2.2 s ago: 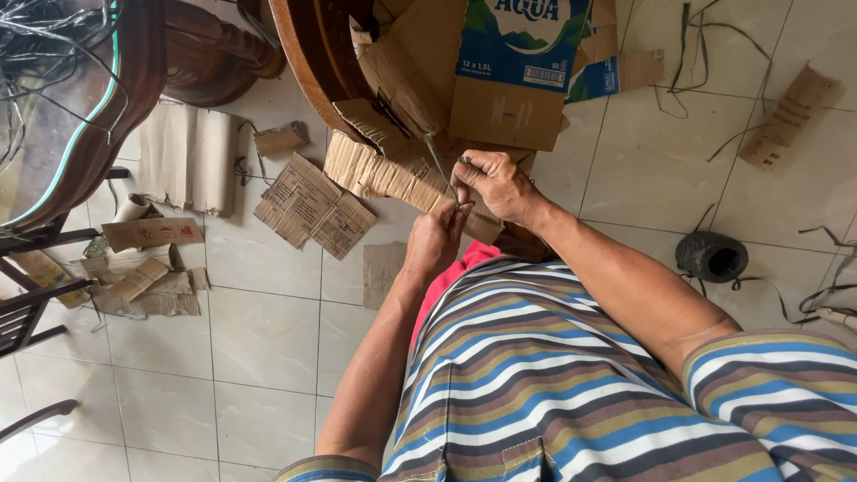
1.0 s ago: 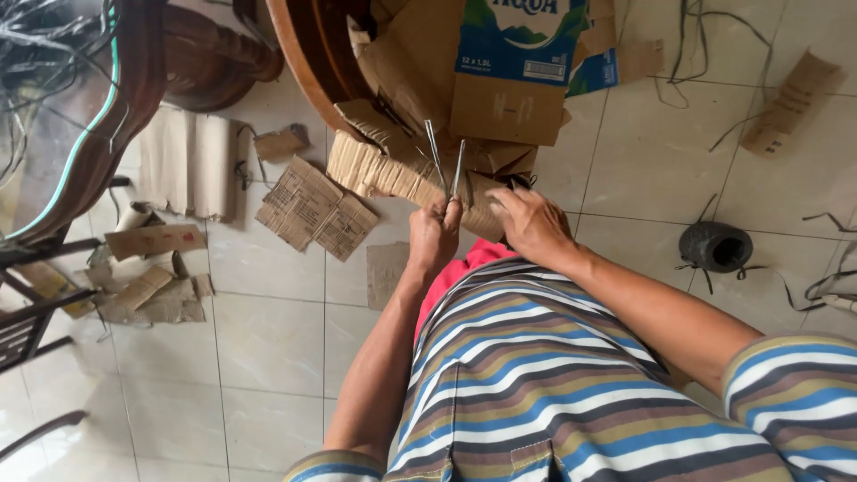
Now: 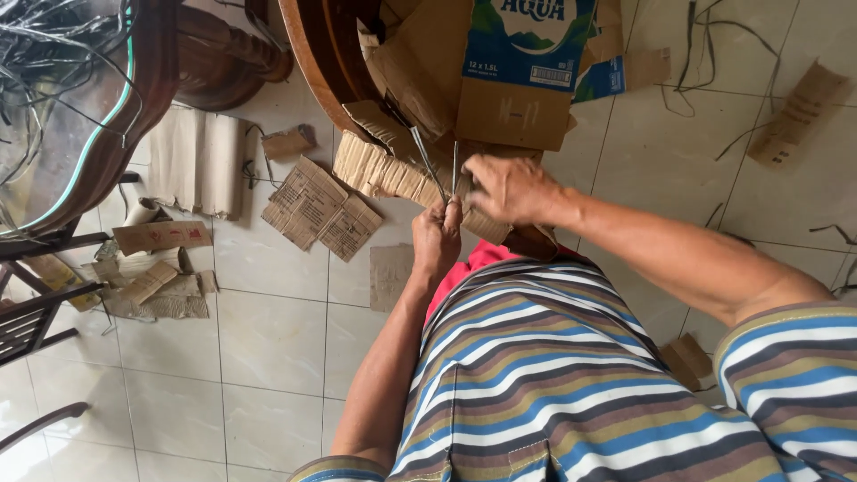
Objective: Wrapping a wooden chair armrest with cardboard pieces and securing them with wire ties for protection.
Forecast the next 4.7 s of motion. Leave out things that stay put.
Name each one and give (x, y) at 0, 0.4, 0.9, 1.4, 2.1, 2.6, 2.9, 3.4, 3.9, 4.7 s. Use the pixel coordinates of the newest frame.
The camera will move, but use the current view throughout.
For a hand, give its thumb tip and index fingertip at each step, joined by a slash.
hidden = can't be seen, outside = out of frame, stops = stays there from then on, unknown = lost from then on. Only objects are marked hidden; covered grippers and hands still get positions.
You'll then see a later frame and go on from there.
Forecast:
grey plastic tie string: (447, 193) (448, 194) (448, 194) (438, 195) (436, 199) (421, 200) (445, 199) (450, 217) (420, 215) (453, 190)
left hand: (455, 203)/(456, 226) (455, 202)/(456, 226) (455, 201)/(455, 226) (446, 201)/(449, 226) (444, 202)/(449, 226) (433, 200)/(449, 207) (438, 214)/(438, 229) (442, 238)/(436, 255) (392, 204)/(398, 217) (459, 197)/(461, 201)
right hand: (474, 204)/(466, 174) (486, 242)/(476, 204) (483, 239)/(467, 219) (499, 243)/(489, 213) (482, 227)/(478, 201) (446, 200)/(442, 210) (457, 156)/(451, 168) (462, 152)/(457, 162) (437, 213)/(435, 215) (469, 156)/(462, 153)

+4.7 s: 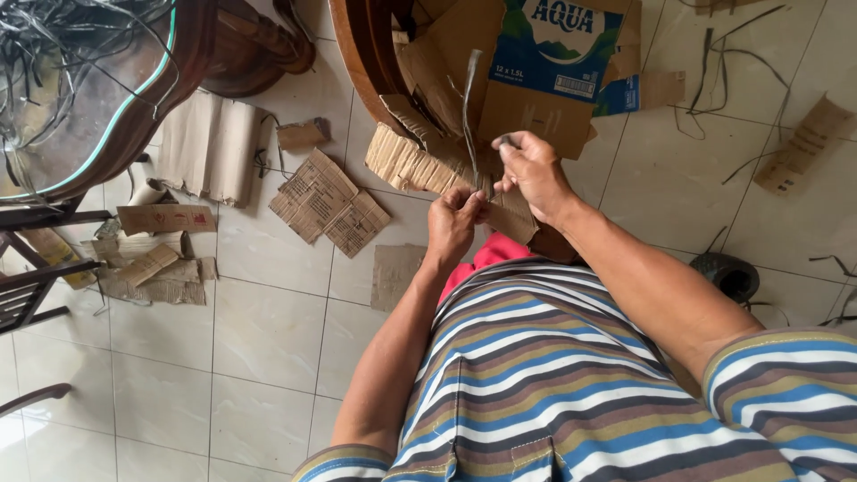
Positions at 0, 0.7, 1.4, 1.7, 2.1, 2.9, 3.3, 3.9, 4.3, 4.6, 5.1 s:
grey plastic tie string: (478, 185) (476, 191) (489, 201) (485, 208) (483, 209) (491, 206) stops
left hand: (482, 193)/(484, 197) (484, 198)/(486, 196) (482, 195)/(483, 195) (477, 214)/(487, 197) (481, 213)/(477, 191) (483, 210)/(465, 187) stops
right hand: (500, 151)/(492, 148) (466, 168)/(467, 150) (495, 206)/(494, 203) (493, 207)/(491, 205) (493, 206)/(489, 204) (493, 208)/(492, 208) (493, 207)/(492, 207) (492, 208)/(491, 206) (493, 208)/(492, 205) (492, 208)/(491, 206) (485, 203)/(482, 184)

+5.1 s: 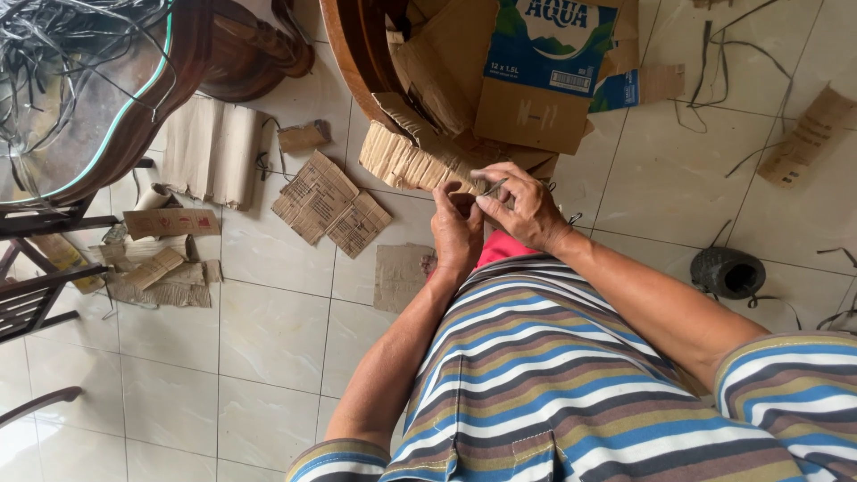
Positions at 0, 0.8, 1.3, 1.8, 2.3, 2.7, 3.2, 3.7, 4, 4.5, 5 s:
grey plastic tie string: (482, 195) (481, 201) (488, 197) (481, 203) (495, 174) stops
grey plastic tie string: hidden hidden hidden hidden hidden hidden hidden (86, 85) outside (26, 67) (256, 59)
left hand: (475, 207)/(457, 187) (466, 225)/(462, 212) (475, 219)/(474, 232) (462, 232)/(464, 238) (334, 315)/(341, 315) (280, 333)/(305, 345) (239, 249)/(264, 256) (82, 91)/(130, 83) outside outside (132, 140)/(151, 146)
right hand: (478, 197)/(475, 179) (491, 144)/(482, 161) (503, 139)/(497, 162) (493, 155)/(490, 173) (501, 128)/(501, 119) (303, 149)/(302, 138) (179, 66)/(216, 65) (163, 130)/(181, 141) (164, 98)/(176, 113) (186, 10)/(178, 20) outside

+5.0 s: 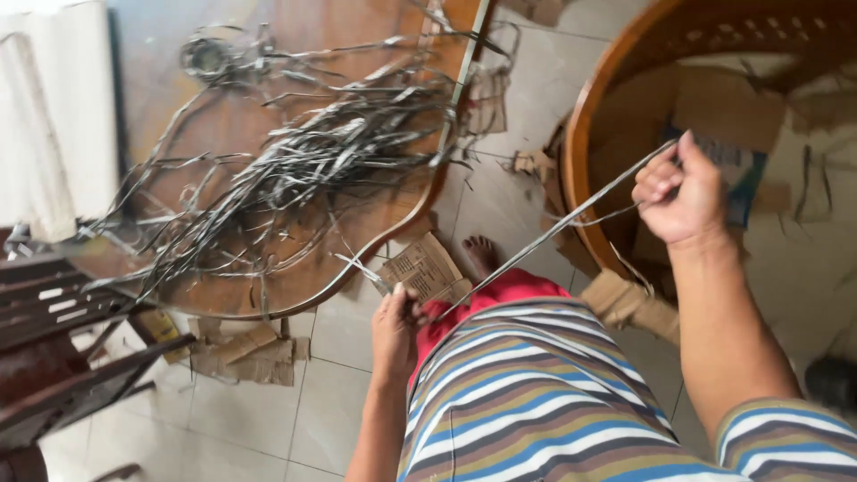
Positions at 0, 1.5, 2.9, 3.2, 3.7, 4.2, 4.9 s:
grey plastic tie string: (549, 233) (851, 247) (662, 253) (662, 259) (655, 243) (623, 261) (609, 256)
creased brown cardboard wrap: (636, 307) (660, 313) (675, 308) (680, 302) (650, 310) stops
left hand: (402, 288)/(415, 293) (612, 299)/(637, 283) (632, 300)/(651, 285) (646, 307)/(655, 278) (619, 312)/(641, 272) stops
right hand: (686, 131)/(674, 152) (846, 277)/(832, 274) (647, 291)/(644, 286) (657, 291)/(652, 287) (662, 267)/(642, 269) (625, 268)/(612, 262) (610, 251)/(599, 252)

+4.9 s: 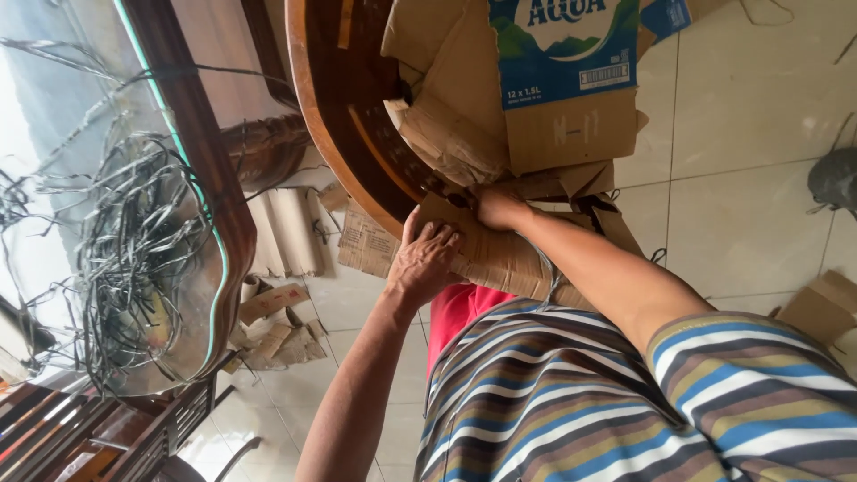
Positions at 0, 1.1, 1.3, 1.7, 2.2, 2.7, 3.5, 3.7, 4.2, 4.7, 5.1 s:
grey plastic tie string: (471, 197) (469, 287) (507, 247) (516, 211) (481, 210) (492, 182) (453, 163) (456, 167) (442, 232) (425, 224) (480, 236)
creased brown cardboard wrap: (502, 257) (495, 297) (504, 268) (506, 267) (516, 255) (506, 249) (499, 263) (505, 269) (523, 260) stops
left hand: (461, 284)/(461, 238) (438, 318)/(450, 327) (443, 288)/(454, 298) (455, 252)/(453, 264) (463, 239)/(461, 247) (462, 248)/(462, 245) (465, 248)/(446, 246) (466, 255)/(439, 248) (427, 262)/(437, 249) (433, 229)/(420, 214) (476, 236)/(489, 248)
right hand: (466, 195)/(465, 194) (479, 234)/(473, 189) (516, 194)/(537, 155) (509, 153)/(498, 147) (489, 133)/(482, 139) (502, 143)/(508, 136) (458, 180)/(457, 187) (440, 171)/(447, 194) (428, 172)/(451, 184) (451, 172)/(470, 183) (450, 167)/(463, 179)

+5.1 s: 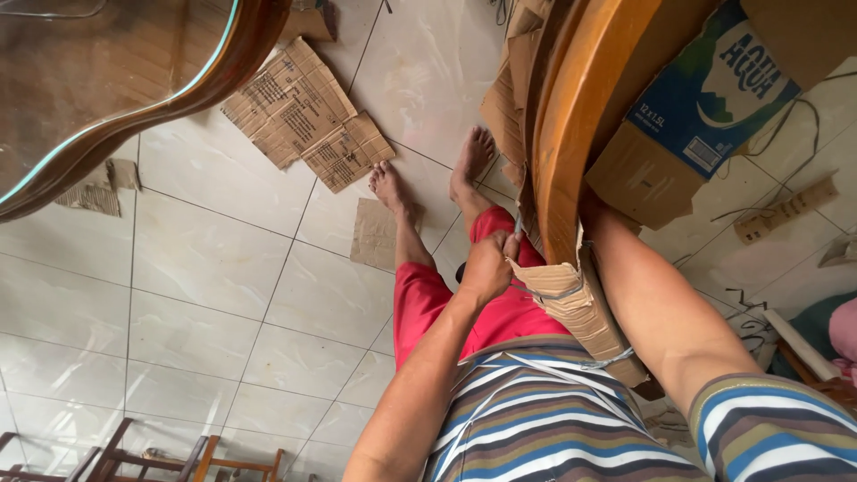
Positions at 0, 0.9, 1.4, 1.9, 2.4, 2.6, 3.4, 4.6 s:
grey plastic tie string: (517, 234) (514, 257) (524, 260) (528, 261) (577, 304) (602, 313) (626, 260) (645, 237)
left hand: (518, 236)/(513, 250) (490, 265)/(478, 270) (485, 255)/(471, 256) (524, 287)/(516, 289) (594, 282)/(573, 283) (612, 271)/(591, 269) (648, 248)/(627, 247) (602, 295)/(601, 284)
right hand: (530, 136)/(520, 153) (539, 342)/(531, 340) (529, 285)/(509, 289) (499, 282)/(481, 278) (530, 372)/(532, 368) (591, 386)/(575, 388) (609, 272)/(586, 280) (647, 256)/(618, 262)

